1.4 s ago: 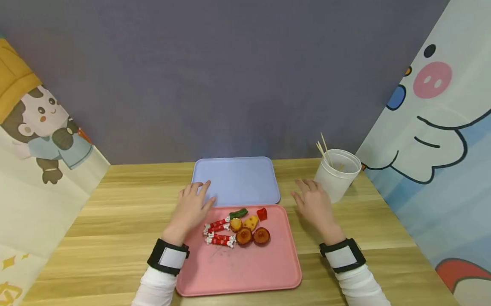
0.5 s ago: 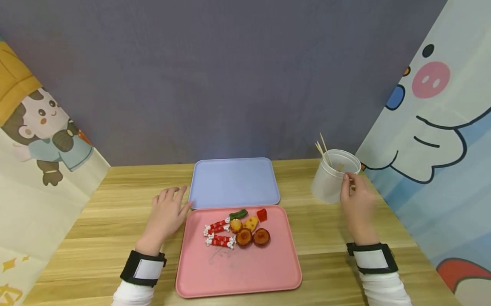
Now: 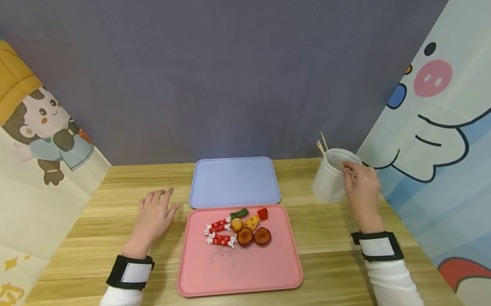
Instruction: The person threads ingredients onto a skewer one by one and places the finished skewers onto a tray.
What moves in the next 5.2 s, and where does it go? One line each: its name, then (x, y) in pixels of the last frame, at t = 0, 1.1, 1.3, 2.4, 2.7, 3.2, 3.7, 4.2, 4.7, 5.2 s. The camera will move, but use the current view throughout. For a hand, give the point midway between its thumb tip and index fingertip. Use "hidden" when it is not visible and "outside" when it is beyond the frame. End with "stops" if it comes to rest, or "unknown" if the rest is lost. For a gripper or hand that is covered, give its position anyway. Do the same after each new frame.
wooden skewer: hidden (341, 170) (341, 167) (355, 177) (334, 180) (305, 179) (279, 188) (275, 190) (273, 188) (263, 190)
left hand: (175, 198) (177, 198) (182, 195) (214, 181) (225, 177) (247, 178) (272, 188) (270, 196) (268, 194) (267, 186)
right hand: (349, 167) (350, 165) (353, 163) (386, 175) (356, 177) (319, 177) (295, 182) (293, 184) (292, 181) (291, 187)

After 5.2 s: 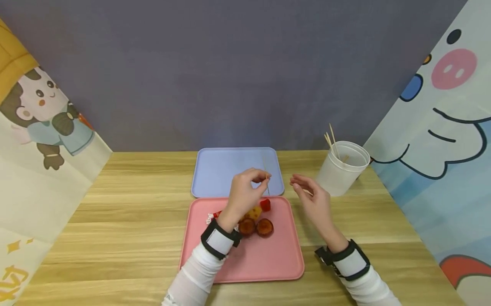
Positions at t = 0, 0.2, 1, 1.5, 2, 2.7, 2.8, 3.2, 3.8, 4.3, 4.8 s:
wooden skewer: (268, 183) (268, 177) (267, 177) (269, 177) (277, 178) (296, 183) (297, 183) (300, 185) (301, 184) (295, 179) (285, 180)
round brown toy mushroom: (264, 228) (264, 228) (264, 228) (264, 228) (264, 228) (264, 228) (264, 228) (267, 228) (267, 228) (258, 204) (244, 184)
left hand: (272, 179) (274, 181) (278, 183) (279, 182) (280, 198) (272, 229) (271, 232) (269, 235) (269, 235) (264, 206) (251, 185)
right hand: (296, 181) (296, 186) (294, 203) (295, 204) (306, 202) (327, 202) (327, 201) (330, 201) (330, 200) (329, 193) (320, 190)

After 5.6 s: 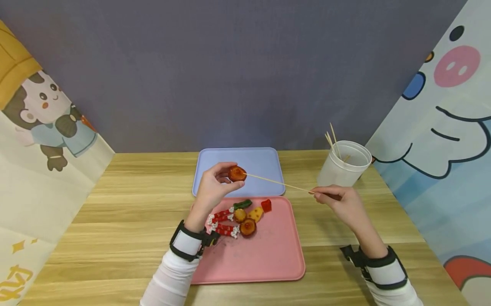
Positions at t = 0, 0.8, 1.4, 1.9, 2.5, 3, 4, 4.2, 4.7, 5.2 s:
wooden skewer: (279, 183) (277, 184) (271, 183) (269, 185) (265, 186) (261, 186) (261, 187) (261, 187) (266, 186) (279, 185)
round brown toy mushroom: (237, 174) (241, 176) (244, 177) (249, 178) (259, 185) (267, 191) (275, 198) (276, 198) (280, 196) (292, 195)
left hand: (242, 173) (245, 175) (249, 177) (253, 179) (265, 186) (272, 191) (281, 199) (280, 198) (270, 194) (265, 207)
right hand: (317, 193) (312, 194) (308, 198) (303, 201) (299, 204) (294, 206) (294, 207) (294, 206) (298, 204) (310, 202)

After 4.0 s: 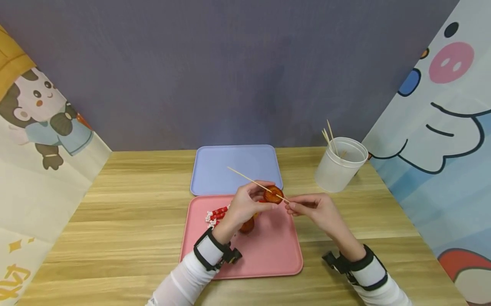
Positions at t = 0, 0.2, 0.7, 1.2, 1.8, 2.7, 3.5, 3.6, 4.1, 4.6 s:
wooden skewer: (259, 184) (259, 184) (264, 183) (277, 182) (287, 185) (288, 184) (287, 180) (286, 177) (281, 171) (275, 166)
round brown toy mushroom: (273, 195) (274, 195) (278, 193) (290, 191) (299, 194) (300, 193) (299, 187) (299, 186) (294, 181) (289, 176)
yellow toy slice with holes: (255, 215) (255, 215) (255, 215) (255, 215) (255, 215) (258, 207) (256, 200) (255, 195) (245, 175) (234, 160)
left hand: (278, 196) (278, 195) (268, 191) (263, 204) (262, 213) (261, 212) (260, 200) (257, 195) (245, 174) (229, 165)
right hand: (292, 203) (292, 203) (296, 201) (307, 198) (316, 200) (317, 200) (316, 196) (316, 194) (312, 188) (307, 184)

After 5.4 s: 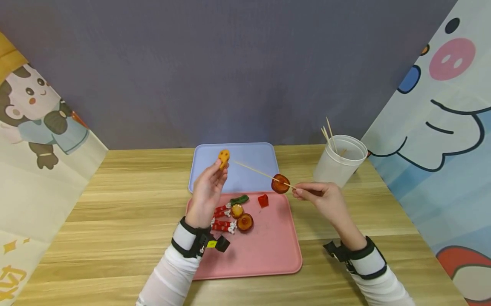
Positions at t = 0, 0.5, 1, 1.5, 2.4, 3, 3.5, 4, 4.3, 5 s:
wooden skewer: (264, 174) (261, 176) (261, 176) (262, 176) (261, 177) (259, 178) (258, 178) stops
round brown toy mushroom: (280, 184) (279, 185) (280, 185) (280, 186) (278, 186) (276, 187) (275, 188) (274, 188) stops
yellow toy slice with holes: (224, 157) (226, 158) (227, 158) (230, 159) (230, 162) (234, 164) (239, 166) (243, 169) (247, 171) (252, 174)
left hand: (221, 160) (220, 163) (220, 167) (224, 169) (229, 168) (231, 169) (237, 173) (241, 174) (246, 177) (251, 181)
right hand: (299, 189) (297, 191) (298, 190) (297, 190) (296, 191) (294, 193) (293, 194) (292, 195) (291, 195) (289, 197)

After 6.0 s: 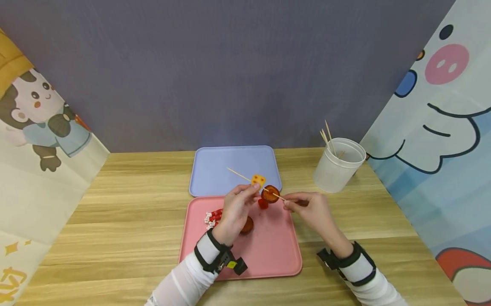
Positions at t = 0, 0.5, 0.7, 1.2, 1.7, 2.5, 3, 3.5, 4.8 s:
wooden skewer: (257, 184) (259, 183) (265, 180) (279, 178) (286, 182) (292, 182) (292, 180) (289, 175) (274, 170)
round brown toy mushroom: (270, 194) (274, 192) (279, 190) (292, 188) (299, 191) (305, 191) (305, 190) (302, 184) (287, 179)
yellow toy slice with holes: (258, 181) (261, 181) (266, 179) (280, 178) (287, 181) (294, 180) (293, 179) (289, 174) (275, 168)
red toy pepper piece: (263, 204) (263, 204) (263, 204) (263, 204) (263, 204) (266, 205) (266, 206) (257, 186) (228, 158)
left hand: (258, 187) (261, 186) (261, 187) (266, 196) (266, 198) (268, 204) (268, 206) (261, 190) (227, 159)
right hand: (287, 202) (291, 199) (295, 196) (309, 196) (317, 199) (322, 198) (322, 197) (319, 191) (304, 185)

